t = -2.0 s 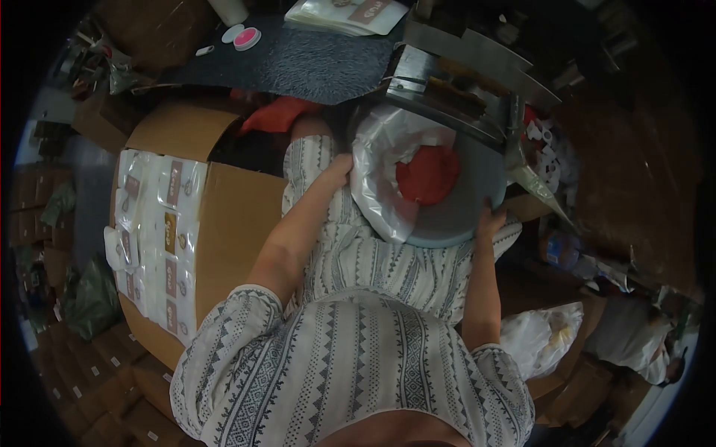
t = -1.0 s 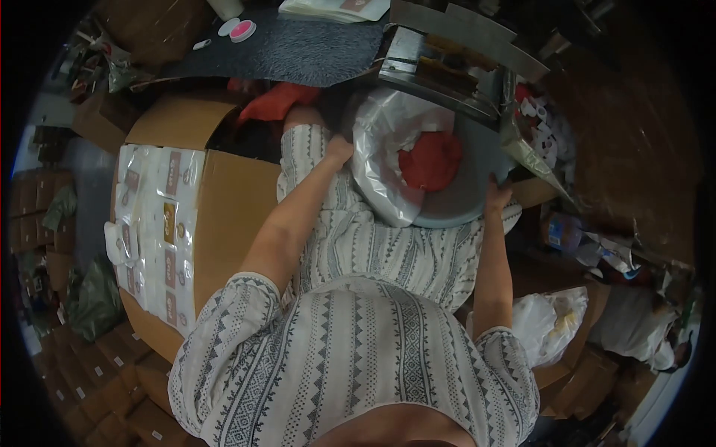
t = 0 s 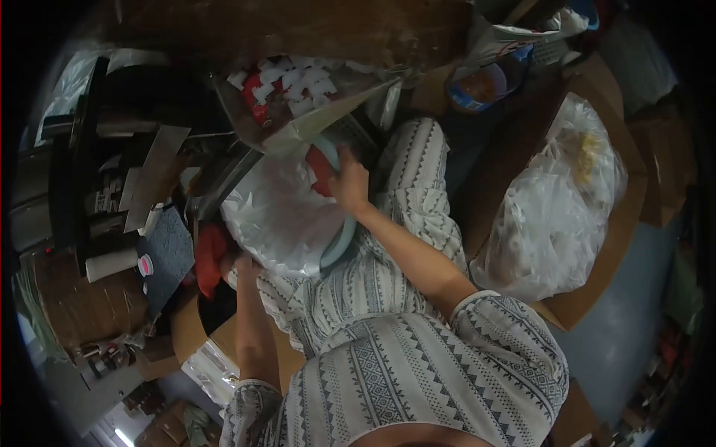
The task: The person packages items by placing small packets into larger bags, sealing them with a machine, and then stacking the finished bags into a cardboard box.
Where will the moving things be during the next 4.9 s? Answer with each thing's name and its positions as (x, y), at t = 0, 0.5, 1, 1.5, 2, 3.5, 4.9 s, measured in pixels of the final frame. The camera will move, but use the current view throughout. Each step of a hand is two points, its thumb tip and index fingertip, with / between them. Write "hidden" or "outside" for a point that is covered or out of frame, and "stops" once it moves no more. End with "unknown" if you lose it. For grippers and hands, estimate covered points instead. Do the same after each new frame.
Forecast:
blue-gray plastic basin: (293, 203) (311, 193) (288, 208) (300, 206) (317, 196) (326, 186) (312, 188)
clear plastic liner bag: (280, 212) (290, 214) (275, 229) (321, 196) (330, 190) (327, 186) (321, 179)
left hand: (248, 242)/(250, 236) (221, 243)/(222, 238) (236, 260)/(234, 261) (331, 275)/(315, 262) (267, 246)/(273, 241) (230, 187)/(230, 173) (225, 439)/(229, 438)
right hand: (334, 167)/(338, 146) (364, 142)/(365, 129) (326, 168)/(318, 144) (373, 148)/(362, 145) (391, 194)/(391, 192) (311, 90)/(314, 79) (324, 187)/(328, 182)

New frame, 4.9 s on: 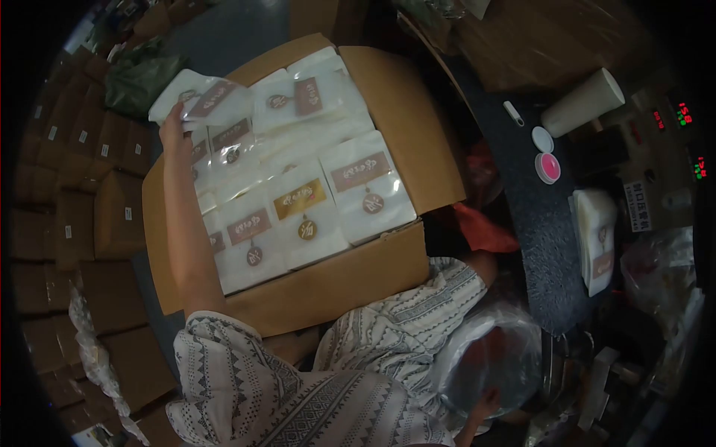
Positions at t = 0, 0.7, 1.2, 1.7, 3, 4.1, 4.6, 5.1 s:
blue-gray plastic basin: (489, 360) (489, 362) (489, 361) (501, 374) stops
clear plastic liner bag: (487, 353) (487, 353) (487, 353) (500, 366) stops
stack of printed pouches: (204, 101) (291, 95) (293, 93) (306, 105) (451, 365) (448, 405) (449, 413) (445, 419)
left hand: (181, 102)/(182, 103) (275, 99)/(279, 97) (277, 94)/(274, 100) (282, 116)/(282, 111) (429, 331)/(443, 344) (429, 374)/(443, 358) (439, 393)/(447, 366) (435, 396)/(456, 378)
right hand: (490, 388)/(490, 386) (475, 389)/(471, 389) (474, 386)/(473, 384) (466, 373)/(467, 365) (470, 392)/(475, 375) (479, 413)/(470, 399) (462, 420)/(465, 406) (504, 437)/(503, 434)

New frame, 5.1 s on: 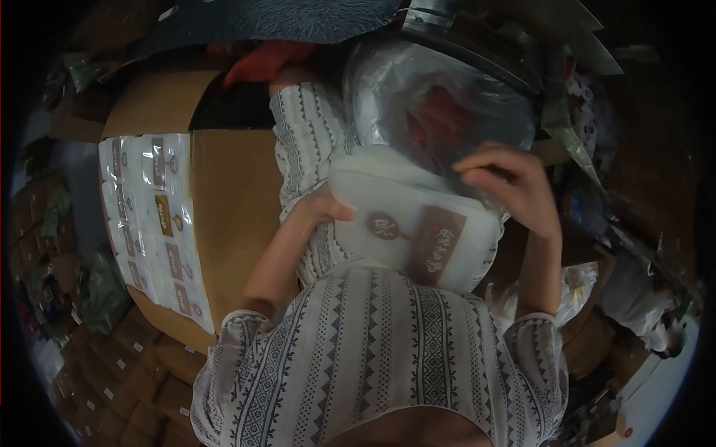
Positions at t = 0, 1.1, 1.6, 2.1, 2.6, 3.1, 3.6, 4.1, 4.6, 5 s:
stack of printed pouches: (412, 226) (303, 71) outside outside outside outside stops
clear pouch with gold label: hidden hidden hidden hidden hidden (319, 25) (373, 64) (457, 106) (465, 106) (468, 95)
left hand: (350, 217)/(380, 173) (229, 127)/(253, 68) outside outside outside (344, 58)/(340, 24) (370, 86)/(377, 74) (425, 106)/(427, 98) (479, 72)/(472, 81) (469, 50)/(467, 66)
right hand: (487, 183)/(481, 179) (609, 236)/(607, 236) (602, 219)/(601, 233) (602, 237)/(601, 240) (581, 187)/(588, 182) (578, 121)/(582, 118) (587, 127)/(595, 118) (535, 115)/(538, 96) (536, 107)/(537, 92) (461, 154)/(458, 147)

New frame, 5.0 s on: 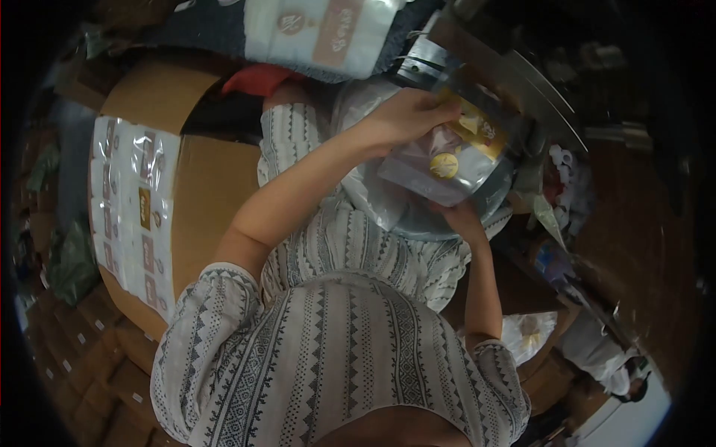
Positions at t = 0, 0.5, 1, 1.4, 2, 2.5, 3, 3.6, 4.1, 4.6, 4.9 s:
blue-gray plastic basin: (423, 173) (411, 161) (421, 161) (425, 170) stops
clear plastic liner bag: (375, 184) (387, 152) (393, 150) (396, 177) stops
stack of printed pouches: (319, 28) (319, 28) (319, 28) (319, 28) outside (334, 2) stops
clear pouch with gold label: (447, 148) (474, 150) hidden hidden hidden hidden hidden hidden hidden hidden hidden
clear pouch with gold label: hidden hidden hidden hidden hidden (334, 14) (394, 126) (461, 166) (464, 155) (464, 155) hidden
clear pouch with gold label: hidden hidden hidden hidden hidden hidden hidden hidden hidden (357, 102) (426, 134)
small white plastic spout: hidden hidden hidden (389, 183) (351, 23) (379, 112) (497, 175) hidden hidden hidden hidden
small white plastic spout: hidden hidden hidden hidden hidden hidden hidden hidden hidden (534, 168) (496, 160)
left hand: (454, 109)/(450, 122) (347, 168)/(340, 142) (347, 172)/(342, 146) (276, 75)/(270, 56) (306, 6)/outside (360, 72)/(358, 25) (377, 135)/(380, 127) (463, 128)/(454, 136) (410, 59)/(392, 39) (358, 113)/(367, 105) (408, 150)/(414, 145)
right hand: (432, 199)/(431, 191) (386, 161)/(378, 144) (386, 169)/(388, 165) (385, 183)/(388, 173) (345, 26)/(352, 18) (372, 120)/(382, 102) (497, 189)/(505, 167) (526, 179)/(536, 155) (557, 173)/(562, 152) (537, 180)/(544, 161) (493, 168)/(499, 142)

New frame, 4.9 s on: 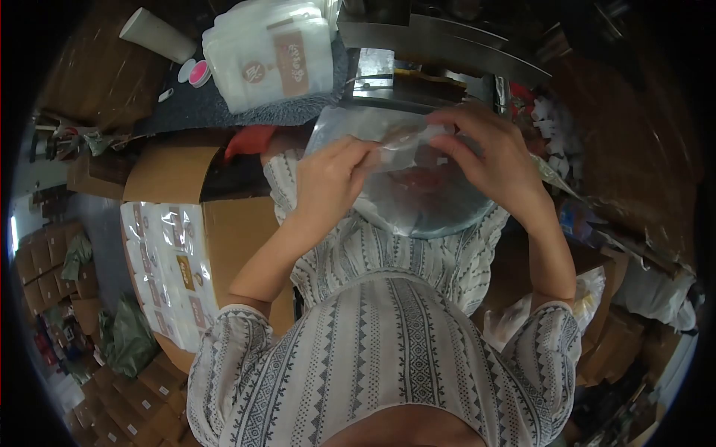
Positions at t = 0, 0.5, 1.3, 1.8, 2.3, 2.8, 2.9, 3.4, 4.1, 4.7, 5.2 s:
clear pouch with gold label: (375, 136) (420, 147) hidden hidden hidden hidden hidden hidden hidden hidden hidden
clear pouch with gold label: hidden hidden (372, 132) (422, 139) (422, 139) hidden hidden hidden hidden hidden hidden
clear pouch with gold label: hidden hidden hidden hidden (289, 99) (385, 139) (411, 145) (423, 136) hidden hidden hidden
clear pouch with gold label: hidden hidden hidden hidden hidden hidden hidden hidden (373, 135) (416, 144) (416, 144)
small white plastic spout: hidden hidden hidden hidden hidden (431, 135) (444, 110) hidden hidden hidden hidden
left hand: (372, 155)/(374, 149) (419, 105)/(418, 108) (358, 150)/(360, 143) (422, 97)/(424, 108) (309, 121)/(299, 105) (384, 156)/(386, 147) (406, 147)/(407, 139) (353, 92)/(330, 74) (367, 151)/(368, 144) (363, 88)/(347, 77) (320, 137)/(319, 130)
right hand: (440, 140)/(435, 115) (531, 125)/(531, 108) (451, 140)/(440, 116) (514, 123)/(520, 101) (532, 129)/(535, 118) (432, 142)/(429, 113) (450, 125)/(452, 97) (538, 128)/(537, 112) (437, 141)/(433, 118) (525, 118)/(528, 109) (451, 130)/(462, 119)

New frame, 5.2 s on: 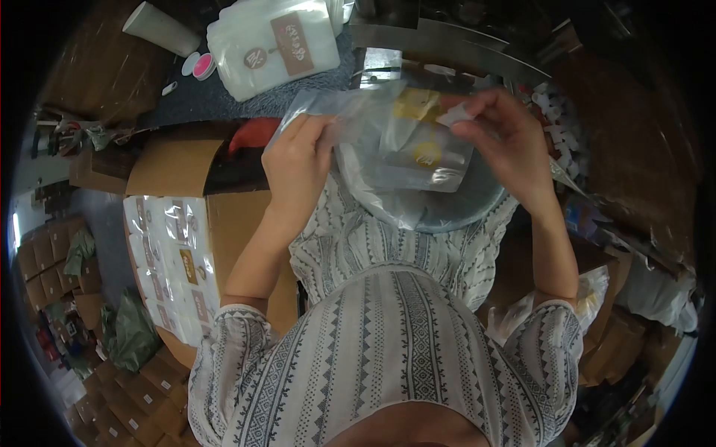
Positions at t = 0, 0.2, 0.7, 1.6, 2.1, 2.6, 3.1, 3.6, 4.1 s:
clear pouch with gold label: (336, 117) (393, 132) (427, 139) hidden hidden hidden hidden hidden hidden
clear pouch with gold label: hidden hidden hidden (378, 127) (429, 142) (429, 136) hidden hidden hidden
clear pouch with gold label: hidden hidden hidden hidden hidden (295, 103) (397, 137) (426, 141) (427, 132)
small white plastic spout: (455, 115) (430, 120) hidden hidden hidden hidden hidden hidden hidden
left hand: (328, 128)/(327, 121) (381, 145)/(381, 139) (414, 90)/(411, 94) (372, 144)/(374, 137) (423, 93)/(424, 103) (308, 121)/(304, 107) (382, 149)/(380, 141) (420, 92)/(424, 105) (312, 119)/(308, 109)
right hand: (460, 122)/(471, 111) (434, 127)/(445, 113) (533, 108)/(533, 94) (439, 134)/(432, 109) (537, 130)/(540, 116) (530, 123)/(530, 113) (447, 130)/(441, 109) (542, 129)/(545, 113) (509, 129)/(507, 106)

